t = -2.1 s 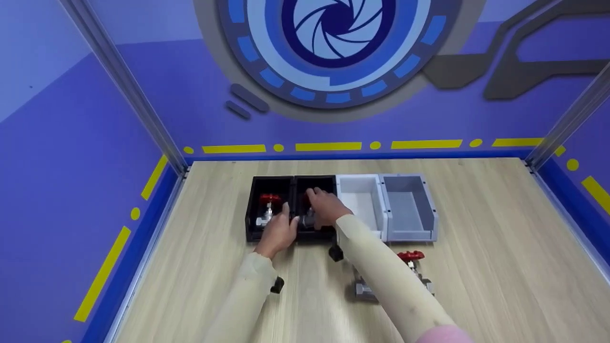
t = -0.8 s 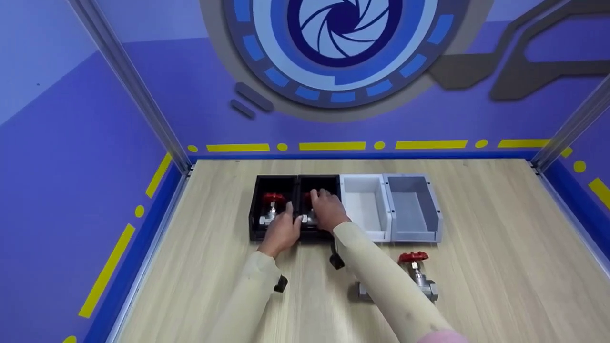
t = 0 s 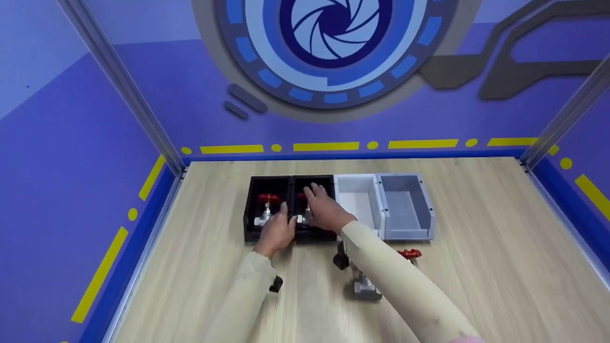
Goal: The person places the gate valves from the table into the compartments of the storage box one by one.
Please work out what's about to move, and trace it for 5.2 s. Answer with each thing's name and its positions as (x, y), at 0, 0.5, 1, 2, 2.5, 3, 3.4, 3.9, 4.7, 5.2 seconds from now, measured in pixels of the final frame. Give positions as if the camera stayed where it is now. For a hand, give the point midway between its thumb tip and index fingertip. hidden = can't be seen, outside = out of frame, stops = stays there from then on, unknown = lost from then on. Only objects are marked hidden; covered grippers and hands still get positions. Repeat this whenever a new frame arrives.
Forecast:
left hand: (295, 212) (295, 212) (295, 212) (295, 211) (306, 210) (325, 213) (332, 214) (337, 213) (344, 210) (343, 211)
right hand: (311, 206) (316, 207) (331, 217) (360, 237) (364, 254) (366, 263) (366, 272) (367, 277) stops

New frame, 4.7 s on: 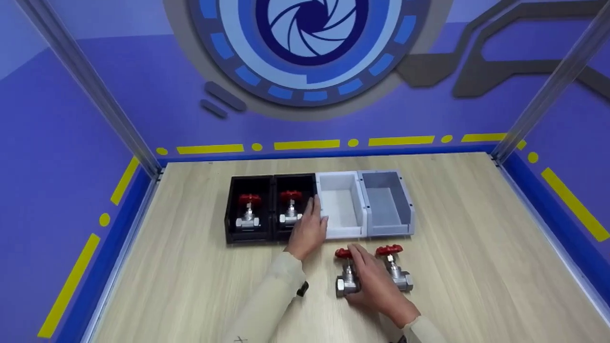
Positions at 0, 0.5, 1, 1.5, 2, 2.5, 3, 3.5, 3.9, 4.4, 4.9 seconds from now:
gate valve with red handwheel: (348, 272) (347, 272) (346, 273) (347, 272) (348, 271) (348, 270) (347, 263) (347, 255) (347, 247) (347, 237) (344, 230)
right hand: (352, 272) (352, 275) (354, 275) (354, 273) (353, 273) (354, 270) (353, 264) (353, 256) (353, 250) (354, 239) (350, 231)

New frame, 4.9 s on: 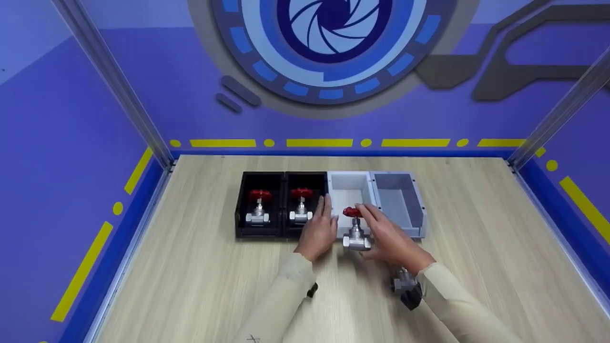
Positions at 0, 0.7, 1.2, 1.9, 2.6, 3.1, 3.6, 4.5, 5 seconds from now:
gate valve with red handwheel: (356, 231) (353, 224) (352, 218) (351, 211) (351, 206) (348, 207) stops
right hand: (361, 232) (358, 225) (358, 220) (357, 212) (355, 208) stops

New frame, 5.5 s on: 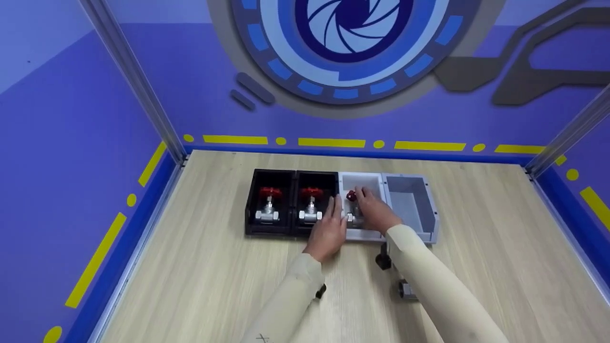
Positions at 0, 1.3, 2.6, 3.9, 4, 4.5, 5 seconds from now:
left hand: (346, 208) (347, 209) (345, 209) (387, 214) (388, 216) (396, 214) (395, 216)
right hand: (360, 207) (361, 208) (403, 249) (416, 282) stops

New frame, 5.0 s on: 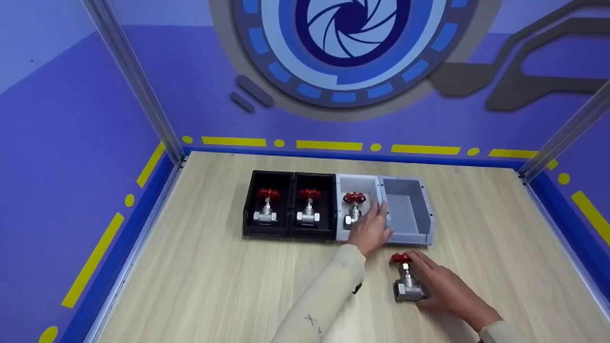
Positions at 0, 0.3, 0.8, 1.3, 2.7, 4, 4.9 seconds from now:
gate valve with red handwheel: (407, 279) (409, 278) (412, 275) (414, 269) (415, 246) (409, 227) (408, 213)
right hand: (415, 280) (418, 279) (420, 277) (421, 272) (424, 249) (418, 231) (415, 217)

